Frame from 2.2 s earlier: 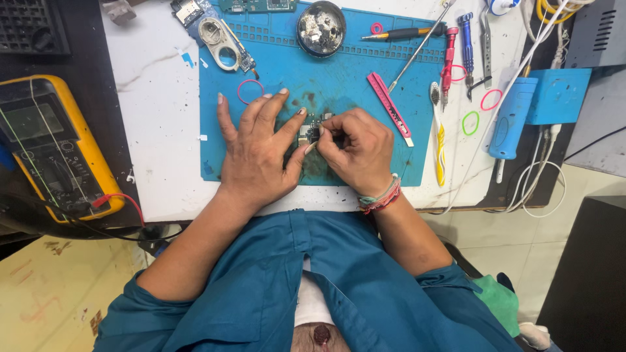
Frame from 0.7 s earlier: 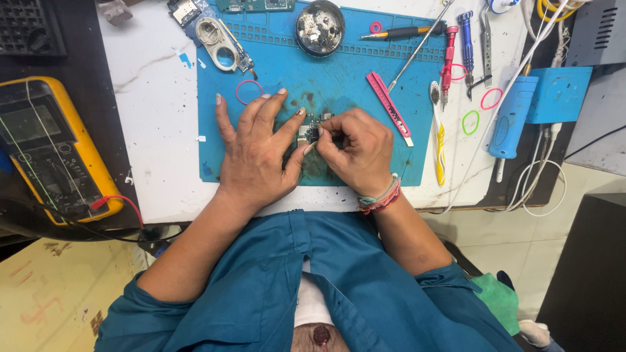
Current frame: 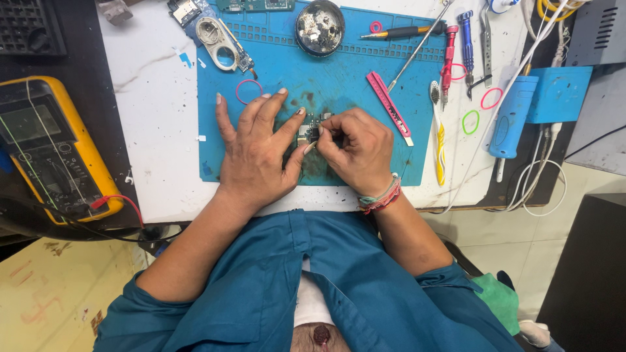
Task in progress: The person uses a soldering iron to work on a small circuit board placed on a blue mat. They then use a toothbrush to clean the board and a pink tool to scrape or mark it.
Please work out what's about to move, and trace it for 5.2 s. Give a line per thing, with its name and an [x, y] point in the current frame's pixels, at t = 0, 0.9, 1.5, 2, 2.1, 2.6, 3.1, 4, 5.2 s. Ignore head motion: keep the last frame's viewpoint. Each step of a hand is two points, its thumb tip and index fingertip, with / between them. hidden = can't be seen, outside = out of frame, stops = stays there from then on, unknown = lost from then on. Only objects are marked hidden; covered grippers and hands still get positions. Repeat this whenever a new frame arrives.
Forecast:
right hand: [324, 129]/[328, 128] [324, 128]/[328, 128] [324, 131]/[328, 129] [324, 130]/[329, 130] [324, 132]/[328, 131] [325, 131]/[328, 129] [324, 131]/[328, 130] [339, 112]/[347, 107] [330, 134]/[343, 139]

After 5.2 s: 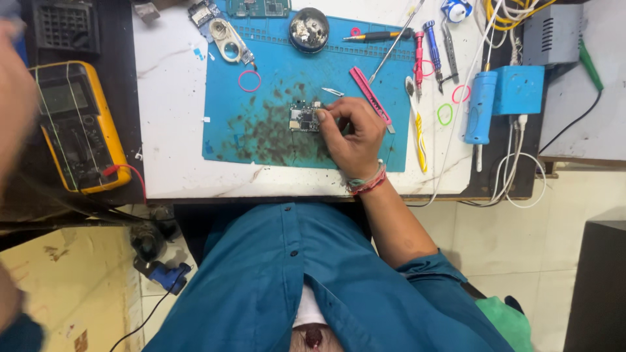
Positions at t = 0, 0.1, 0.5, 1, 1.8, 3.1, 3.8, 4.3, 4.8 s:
grey corded soldering iron: hidden [77, 41] [376, 126] [359, 143] stops
right hand: [321, 109]/[332, 113] [318, 119]/[329, 116] [357, 108]/[362, 101] [345, 131]/[346, 123] [341, 137]/[348, 134] stops

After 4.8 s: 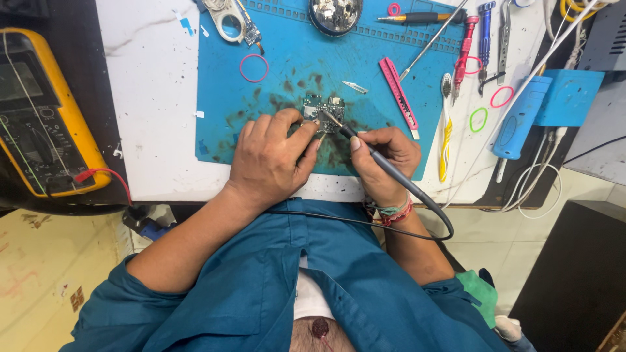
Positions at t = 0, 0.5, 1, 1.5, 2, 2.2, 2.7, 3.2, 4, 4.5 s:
grey corded soldering iron: [378, 158] [377, 159] [378, 159] [377, 159] [380, 158] [388, 152] [370, 169] [370, 172] [364, 166] [363, 167]
left hand: [318, 143]/[314, 125] [318, 144]/[315, 126] [319, 144]/[314, 126] [318, 144]/[315, 126] [317, 144]/[314, 125] [320, 142]/[308, 115] [324, 139]/[309, 93] [308, 153]/[302, 122] [310, 146]/[304, 120] [310, 148]/[303, 121]
right hand: [358, 140]/[363, 138] [358, 139]/[364, 139] [358, 141]/[364, 139] [358, 139]/[364, 138] [364, 138]/[370, 136] [371, 131]/[376, 127] [355, 156]/[353, 147] [348, 150]/[355, 140] [340, 147]/[348, 142] [339, 147]/[348, 143]

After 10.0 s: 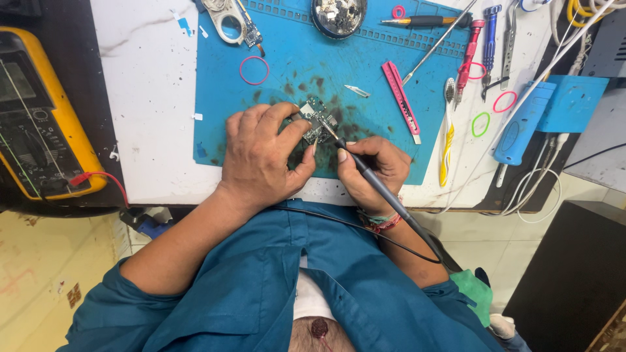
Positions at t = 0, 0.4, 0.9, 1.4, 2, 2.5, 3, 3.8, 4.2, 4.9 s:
small green circuit board: [316, 120] [316, 123] [309, 133] [308, 123] stops
grey corded soldering iron: [366, 172] [376, 176] [372, 184] [368, 180] stops
left hand: [311, 150]/[306, 125] [312, 152]/[306, 122] [294, 157]/[300, 110] [301, 159]/[301, 108] [303, 157]/[301, 115] stops

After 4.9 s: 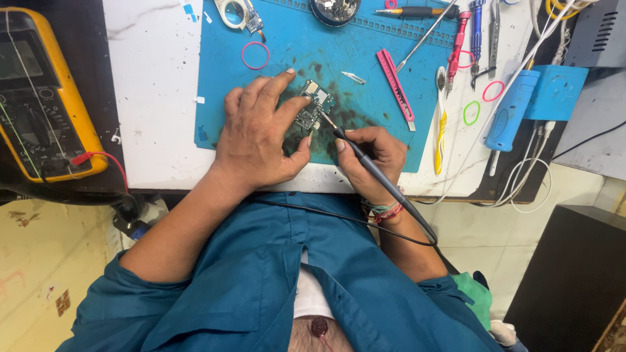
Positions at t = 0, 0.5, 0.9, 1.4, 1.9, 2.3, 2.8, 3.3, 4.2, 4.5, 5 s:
white folding magnifier loupe: [231, 9] [231, 9] [231, 9] [226, 39] [251, 87] [303, 112] [308, 119] stops
left hand: [306, 142]/[304, 101] [306, 142]/[304, 101] [245, 73]/[259, 29] [231, 66]/[221, 24] [257, 107]/[247, 69] [304, 128]/[301, 93] [312, 134]/[305, 104] stops
right hand: [341, 140]/[351, 135] [341, 139]/[350, 134] [342, 139]/[351, 135] [346, 136]/[355, 131] [344, 137]/[351, 127] [346, 130]/[356, 122] [344, 134]/[354, 134] [342, 136]/[353, 134] stops

